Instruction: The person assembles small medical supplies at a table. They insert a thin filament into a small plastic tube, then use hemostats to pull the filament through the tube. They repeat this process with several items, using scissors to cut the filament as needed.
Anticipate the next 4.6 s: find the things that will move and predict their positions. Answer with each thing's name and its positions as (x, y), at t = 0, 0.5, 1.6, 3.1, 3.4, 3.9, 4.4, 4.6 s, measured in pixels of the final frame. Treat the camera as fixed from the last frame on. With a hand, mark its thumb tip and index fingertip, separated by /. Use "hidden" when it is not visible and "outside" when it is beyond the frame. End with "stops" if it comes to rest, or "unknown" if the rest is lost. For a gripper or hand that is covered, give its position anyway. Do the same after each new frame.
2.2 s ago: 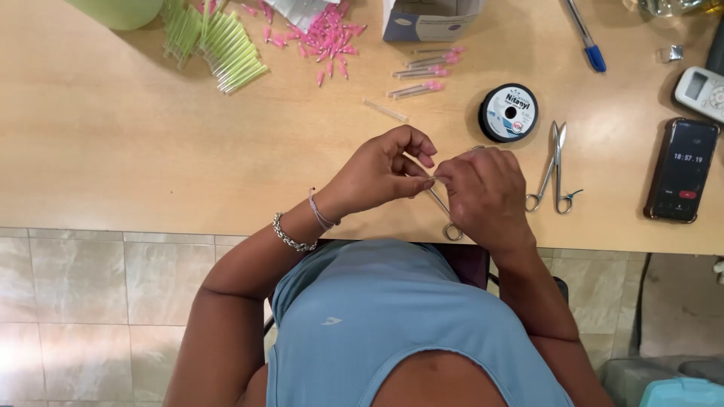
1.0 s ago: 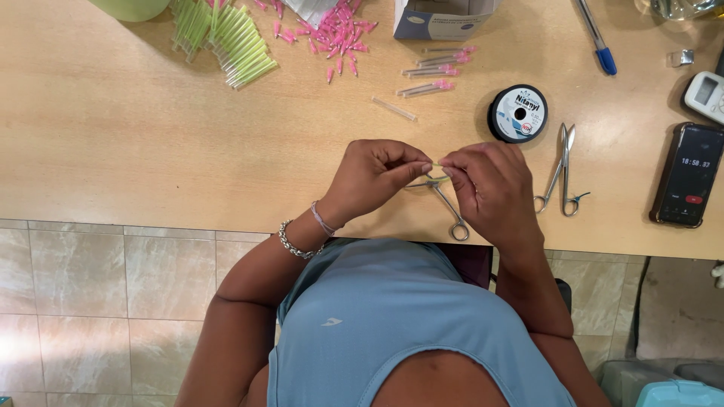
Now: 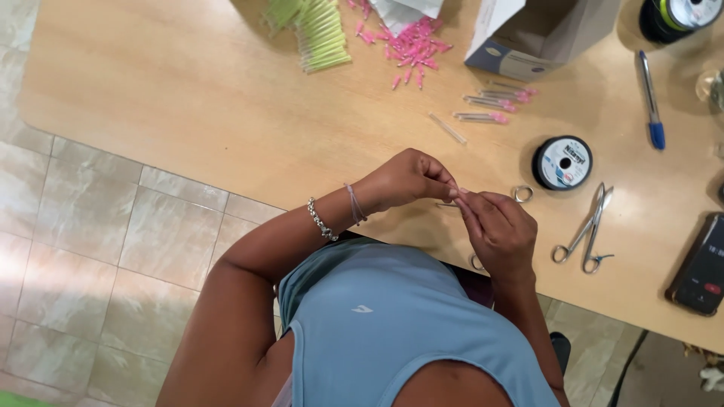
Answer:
clear plastic tube: (448, 129) (448, 129) (488, 157) (503, 175) (492, 178) (478, 195) stops
small coil of green filament: hidden hidden (498, 164) (510, 183) (507, 189) (491, 199) stops
left hand: (457, 195)/(459, 193) (469, 181)/(466, 180) (489, 155)/(491, 156) (492, 173)/(506, 178) (497, 180)/(503, 176) (487, 193)/(486, 192) (485, 198)/(483, 197) (484, 201)/(482, 199)
right hand: (460, 197)/(462, 194) (477, 181)/(479, 178) (508, 164)/(510, 166) (517, 189)/(521, 180) (509, 199)/(523, 172) (494, 199)/(505, 183) (485, 203)/(500, 184) (494, 206)/(505, 196)

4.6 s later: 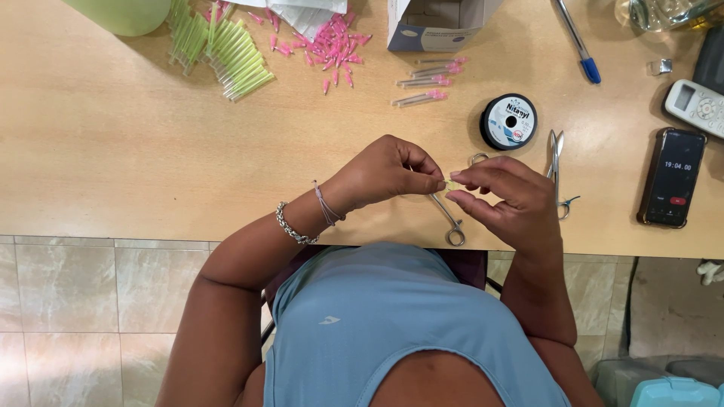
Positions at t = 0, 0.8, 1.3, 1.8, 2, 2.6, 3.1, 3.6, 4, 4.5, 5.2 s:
clear plastic tube: (436, 181) (440, 182) (443, 182) (451, 188) (457, 190) (469, 186) (490, 175) (487, 170) (482, 159) (461, 154) (259, 90)
small coil of green filament: (448, 182) (454, 186) (458, 185) (468, 193) (476, 196) (486, 190) (507, 173) (501, 168) (492, 157) hidden hidden
left hand: (441, 186)/(440, 184) (451, 190)/(447, 189) (454, 190)/(451, 188) (460, 196)/(457, 194) (464, 196)/(465, 193) (476, 193)/(478, 191) (486, 174)/(499, 168) (486, 169)/(497, 160) (478, 156)/(491, 147) (463, 156)/(470, 146) (280, 104)/(275, 90)
right hand: (453, 189)/(459, 177) (449, 191)/(456, 181) (455, 187)/(459, 174) (461, 196)/(472, 189) (468, 198)/(479, 194) (478, 194)/(484, 192) (496, 172)/(511, 165) (492, 166)/(507, 163) (494, 154)/(499, 153) (468, 155)/(477, 155) (446, 151)/(446, 143)

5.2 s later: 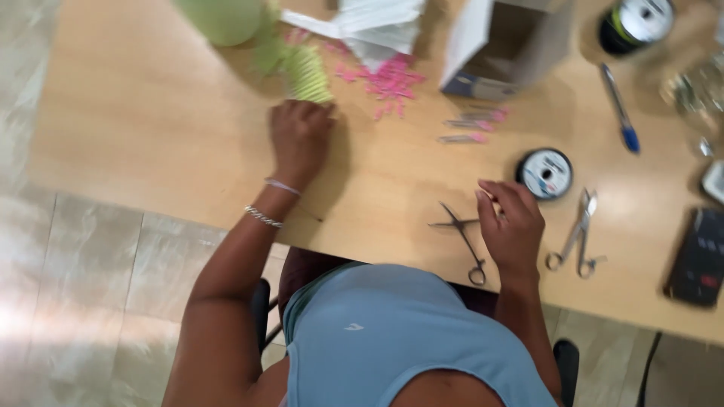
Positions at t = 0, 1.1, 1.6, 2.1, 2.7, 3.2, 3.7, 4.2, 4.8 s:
black Nitanyl filament spool: (545, 174) (545, 174) (545, 174) (550, 169) (547, 193) (544, 223) (555, 247) (535, 240) (613, 255)
needle with pink hub: hidden (477, 221) (497, 177) (497, 170) stops
clear plastic tube: hidden (471, 219) hidden hidden hidden (441, 154) stops
long strand of green filament: hidden hidden hidden hidden hidden hidden hidden (543, 248) (511, 147)
left hand: (333, 122)/(332, 110) (479, 213)/(481, 216) (443, 152)/(460, 142) (456, 167)/(464, 147) (525, 196)/(544, 176) (534, 212)/(526, 215) (515, 202)/(552, 218) (515, 227)/(528, 234) (435, 77)/(439, 88)
right hand: (481, 191)/(483, 183) (491, 225)/(493, 229) (507, 189)/(509, 193) (525, 181)/(593, 155) (510, 219)/(611, 191) (550, 226)/(572, 225) (577, 252)/(585, 260) (564, 246)/(572, 251) (626, 278)/(672, 272)

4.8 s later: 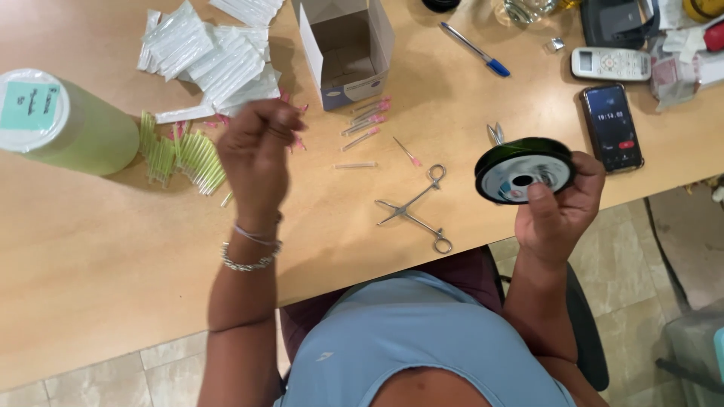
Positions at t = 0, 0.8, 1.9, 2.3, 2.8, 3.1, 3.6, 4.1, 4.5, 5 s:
black Nitanyl filament spool: (524, 172) (463, 248) (459, 237) (474, 172) (454, 122) (460, 119) stops
steel scissors: (498, 136) (498, 136) (498, 136) (498, 136) (506, 140) (510, 142) (509, 170) (448, 156) (469, 169) (511, 156)
long strand of green filament: (385, 133) hidden hidden (443, 159) (426, 121) (430, 116) (428, 117) (424, 117) (423, 108) (454, 142)
left hand: (286, 112)/(293, 120) (23, 190)/(4, 237) (443, 218)/(437, 181) (433, 163)/(432, 166) (420, 121)/(417, 120) (424, 117)/(421, 116) (424, 117)/(422, 115) (418, 118)/(415, 116) (421, 112)/(417, 110) (445, 133)/(458, 134)
right hand: (540, 185)/(570, 161) (452, 232)/(418, 231) (426, 215)/(422, 221) (453, 158)/(452, 151) (439, 85)/(450, 89) (503, 137)/(513, 131) (514, 190)/(519, 180) (453, 163)/(447, 177) (464, 173)/(462, 171) (503, 175)/(505, 167)

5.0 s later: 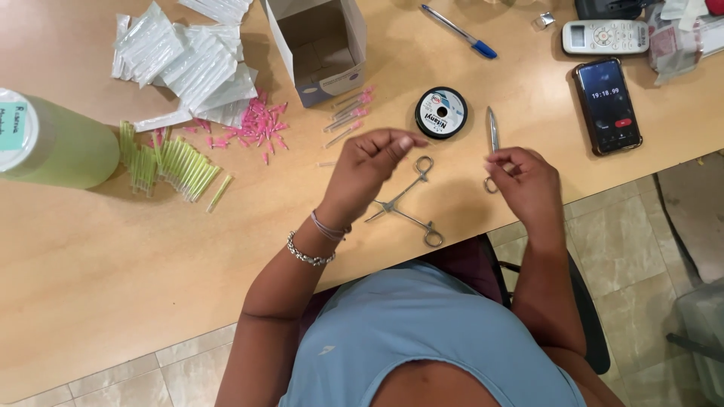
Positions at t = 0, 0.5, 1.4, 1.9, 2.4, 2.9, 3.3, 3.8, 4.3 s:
needle with pink hub: (396, 147) (396, 147) (398, 130) (399, 117) (390, 125) (393, 130) (397, 134) (400, 139) (395, 135)
long strand of green filament: (422, 142) (444, 204) (472, 198) (466, 174) (441, 164) (435, 173) (425, 166) (428, 164) (428, 182)
left hand: (412, 133)/(426, 133) (442, 203)/(450, 203) (402, 150)/(397, 149) (399, 120)/(400, 112) (386, 121)/(388, 115) (390, 124)/(385, 119) (393, 125)/(387, 123) (400, 132)/(393, 128) (391, 128)/(385, 124)
right hand: (488, 167)/(490, 159) (445, 212)/(447, 202) (488, 184)/(486, 184) (469, 174)/(473, 172) (441, 163)/(450, 164) (436, 167)/(445, 174) (431, 160)/(436, 165) (415, 179)/(430, 164) (436, 185)/(458, 172)

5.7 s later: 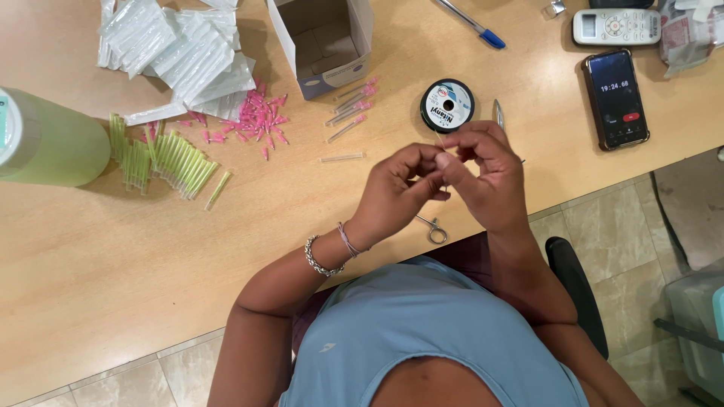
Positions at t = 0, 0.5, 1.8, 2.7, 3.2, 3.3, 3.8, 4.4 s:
needle with pink hub: (442, 167) (433, 162) (437, 169) (434, 170) (434, 171) (434, 171) (365, 121) (324, 99)
long strand of green filament: (442, 147) (446, 128) (448, 132) (438, 138) (438, 135) (438, 135) (389, 112) (320, 59)
left hand: (446, 171)/(445, 159) (435, 161)/(436, 135) (439, 164)/(438, 142) (439, 161)/(436, 140) (439, 162)/(436, 141) (439, 162)/(436, 141) (372, 120)/(371, 110) (327, 100)/(322, 90)
right hand: (440, 156)/(443, 140) (713, 102)/(697, 77) (461, 113)/(464, 113) (442, 127)/(444, 125) (442, 118)/(444, 120) (444, 118)/(446, 120) (439, 161)/(426, 115) (430, 233)/(427, 181)

